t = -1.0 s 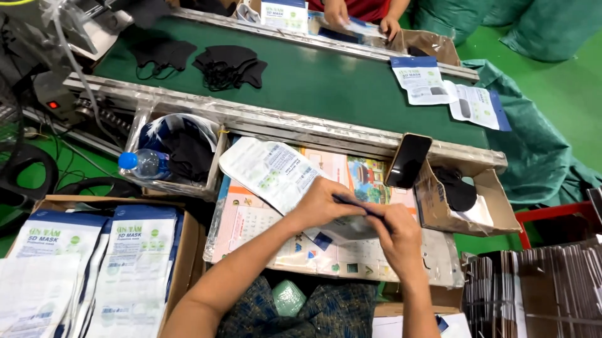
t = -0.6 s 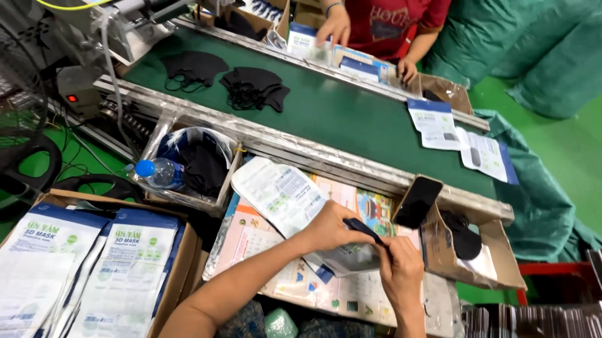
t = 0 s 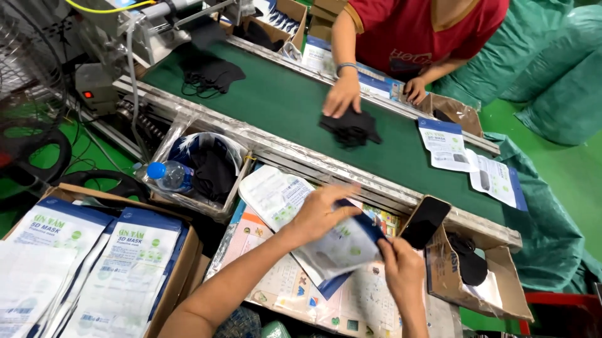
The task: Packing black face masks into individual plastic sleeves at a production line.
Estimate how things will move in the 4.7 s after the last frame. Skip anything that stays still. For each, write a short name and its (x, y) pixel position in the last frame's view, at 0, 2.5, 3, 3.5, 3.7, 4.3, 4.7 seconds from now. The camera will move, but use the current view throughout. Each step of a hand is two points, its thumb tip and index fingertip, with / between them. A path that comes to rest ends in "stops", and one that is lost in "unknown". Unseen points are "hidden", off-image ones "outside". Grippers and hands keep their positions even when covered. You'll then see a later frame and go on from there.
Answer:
filled white and blue mask sleeve: (340, 242) (477, 192) stops
bunch of black face masks: (211, 74) (211, 74) (211, 74) (278, 107) (270, 105) (375, 262) outside
stack of empty white and blue sleeves: (285, 214) (295, 206) stops
left hand: (356, 211)/(356, 192) (328, 240)/(326, 215) (310, 186)/(313, 168) (297, 125)/(290, 104) (287, 115)/(286, 103) (360, 251)/(365, 237) (335, 233)/(344, 228)

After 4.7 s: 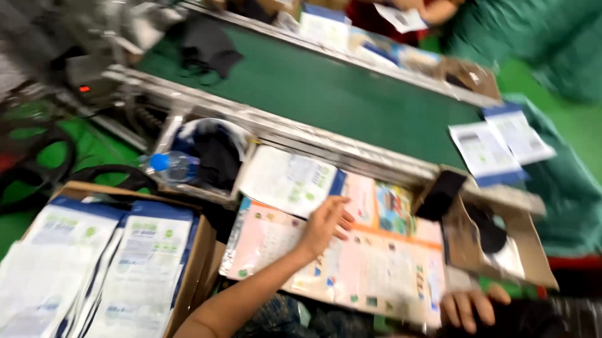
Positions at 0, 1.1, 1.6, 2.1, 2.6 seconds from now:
bunch of black face masks: (499, 319) (415, 246) (415, 239) (439, 237) (450, 243)
left hand: (342, 210)/(351, 205) (382, 268)/(380, 245) (379, 260)/(385, 248) (379, 239)/(393, 230) (388, 242)/(400, 234)
right hand: (445, 295)/(451, 290) (372, 267)/(383, 257) (408, 248)/(419, 226) (430, 235)/(435, 220) (429, 256)/(431, 241)

